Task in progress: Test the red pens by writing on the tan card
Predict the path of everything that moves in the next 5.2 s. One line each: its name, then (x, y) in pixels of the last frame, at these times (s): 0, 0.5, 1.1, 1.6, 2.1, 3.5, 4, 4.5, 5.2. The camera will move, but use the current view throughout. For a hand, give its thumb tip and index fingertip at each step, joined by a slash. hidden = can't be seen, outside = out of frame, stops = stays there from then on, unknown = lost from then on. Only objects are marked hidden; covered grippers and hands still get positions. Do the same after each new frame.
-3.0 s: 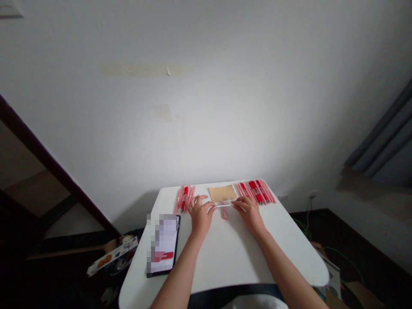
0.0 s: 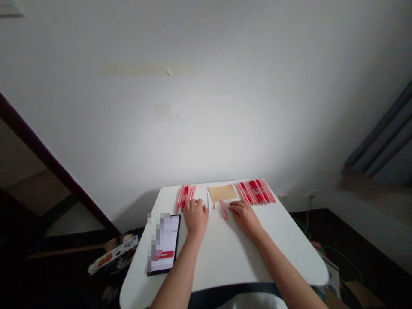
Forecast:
red ink refill: (221, 209) (221, 209) (218, 207) (218, 206) (217, 203) (220, 201) stops
left hand: (203, 207)/(202, 205) (196, 204)/(196, 200) (192, 204)/(192, 200) (196, 203)/(194, 199) (213, 207)/(212, 205) (217, 204)/(216, 205) stops
right hand: (232, 210)/(226, 210) (231, 205)/(224, 204) (220, 208)/(217, 203) (220, 208)/(218, 204) (222, 204)/(220, 204) (227, 199)/(226, 199) (228, 197)/(229, 200) (225, 201)/(226, 202) (224, 202)/(223, 203)

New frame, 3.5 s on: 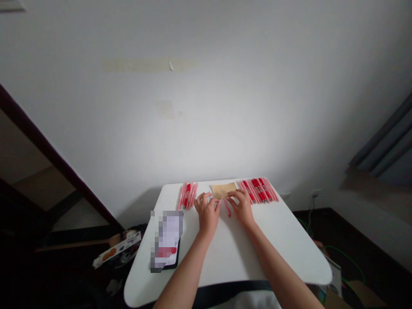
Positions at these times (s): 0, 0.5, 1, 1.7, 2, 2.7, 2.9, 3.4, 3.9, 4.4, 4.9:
translucent red pen barrel: (228, 209) (228, 209) (228, 209) (228, 209) (228, 209) (228, 209) (228, 209) (225, 206) (232, 197) (226, 199) (225, 200)
right hand: (229, 197)/(228, 197) (230, 195)/(231, 198) (228, 199)/(229, 200) (227, 200)/(226, 201) (228, 199)/(226, 202) (232, 203)/(224, 201) (229, 205)/(223, 205) (229, 204)/(227, 203) (236, 197)/(234, 195) (232, 199)/(230, 197) (230, 200)/(228, 200)

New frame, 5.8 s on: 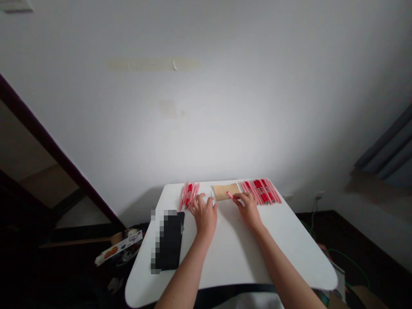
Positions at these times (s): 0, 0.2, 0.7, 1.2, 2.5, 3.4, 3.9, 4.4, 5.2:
white pen refill: (212, 199) (212, 199) (212, 199) (211, 199) (213, 196) (225, 202) (226, 202) (238, 200) (238, 201)
translucent red pen barrel: (232, 197) (232, 198) (233, 197) (236, 195) (228, 205) stops
left hand: (215, 205)/(213, 200) (206, 204)/(199, 196) (211, 205)/(205, 198) (214, 208)/(209, 204) (210, 204)/(211, 203) (219, 205)/(220, 206) (220, 205)/(220, 204) (209, 206)/(208, 203) (208, 203)/(209, 204)

